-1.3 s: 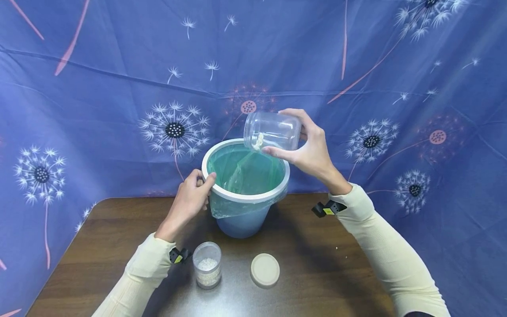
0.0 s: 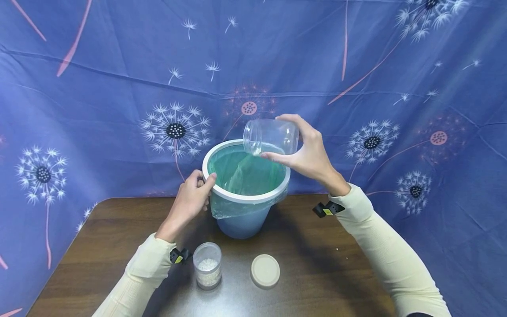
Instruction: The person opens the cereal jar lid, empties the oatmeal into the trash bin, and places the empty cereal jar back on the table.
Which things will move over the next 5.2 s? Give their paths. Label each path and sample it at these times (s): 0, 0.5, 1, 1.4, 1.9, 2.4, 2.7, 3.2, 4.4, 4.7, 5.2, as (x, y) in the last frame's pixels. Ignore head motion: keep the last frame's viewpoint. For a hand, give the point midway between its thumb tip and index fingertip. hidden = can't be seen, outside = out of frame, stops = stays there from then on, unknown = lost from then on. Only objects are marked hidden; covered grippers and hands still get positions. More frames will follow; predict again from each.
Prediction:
wide clear plastic jar: (271, 138) (266, 163) (265, 165) (266, 162) (271, 138) (264, 161) (267, 163) (269, 163) (282, 164) (284, 167) (287, 169)
right hand: (275, 137) (267, 164) (267, 165) (268, 163) (272, 144) (269, 163) (273, 164) (275, 164) (290, 162) (292, 164) (297, 168)

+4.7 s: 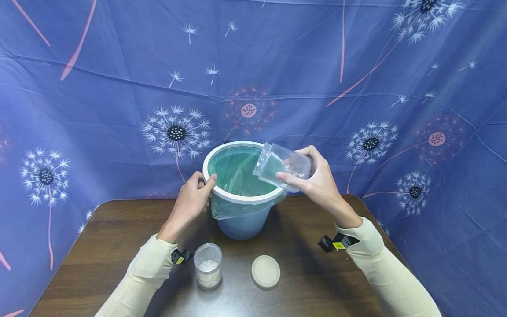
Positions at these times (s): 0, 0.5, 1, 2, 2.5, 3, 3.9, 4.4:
wide clear plastic jar: (283, 167) (287, 170) (290, 172) (299, 189) (303, 195) (306, 201) (312, 208) (311, 214)
right hand: (291, 165) (296, 168) (301, 172) (310, 189) (312, 193) (316, 200) (322, 204) (321, 210)

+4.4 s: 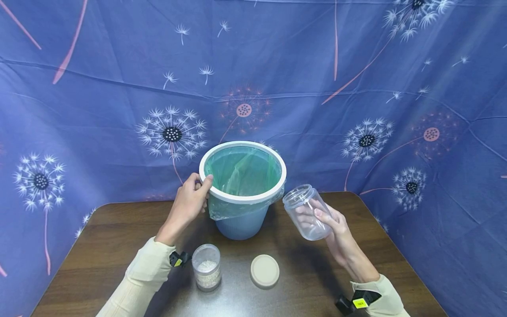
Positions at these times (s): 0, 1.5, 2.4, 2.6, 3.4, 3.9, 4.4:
wide clear plastic jar: (308, 212) (309, 228) (309, 242) (310, 244) (310, 257) (313, 258) (316, 258)
right hand: (318, 208) (313, 223) (314, 240) (315, 242) (318, 259) (321, 260) (324, 260)

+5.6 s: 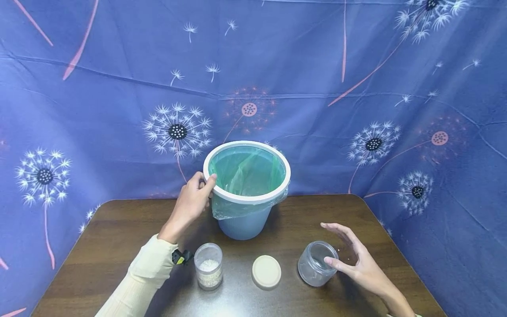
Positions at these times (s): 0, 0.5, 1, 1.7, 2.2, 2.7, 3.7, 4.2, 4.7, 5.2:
small clear jar of oatmeal: (209, 266) (209, 266) (209, 266) (209, 266) (207, 265) (207, 265) (211, 268) (214, 273) (219, 273) (219, 271)
right hand: (333, 245) (307, 252) (265, 262) (226, 263) (211, 270) (206, 273) (208, 278) (214, 284) (219, 287) (219, 284)

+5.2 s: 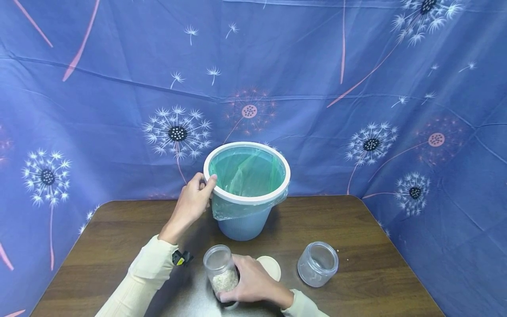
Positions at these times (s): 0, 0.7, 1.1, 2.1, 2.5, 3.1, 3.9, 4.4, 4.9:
small clear jar of oatmeal: (221, 272) (225, 263) (228, 263) (226, 274) (224, 276) (217, 278) (212, 274) stops
left hand: (215, 183) (208, 186) (201, 208) (214, 260) (217, 269) (215, 270) (211, 265) (209, 262) (210, 259)
right hand: (222, 285) (227, 279) (233, 281) (234, 291) (232, 294) (224, 299) (216, 291) stops

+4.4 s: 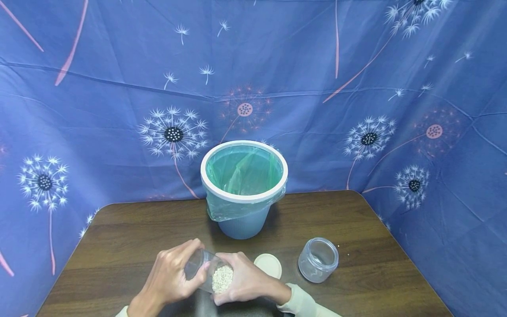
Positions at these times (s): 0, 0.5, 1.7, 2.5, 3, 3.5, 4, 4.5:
small clear jar of oatmeal: (210, 272) (210, 272) (212, 268) (213, 267) (209, 281) (209, 288) (207, 285) (208, 284)
left hand: (208, 261) (208, 259) (205, 251) (214, 257) (207, 274) (208, 280) (204, 276) (205, 275)
right hand: (215, 289) (214, 289) (217, 283) (221, 286) (216, 304) (217, 310) (214, 306) (215, 305)

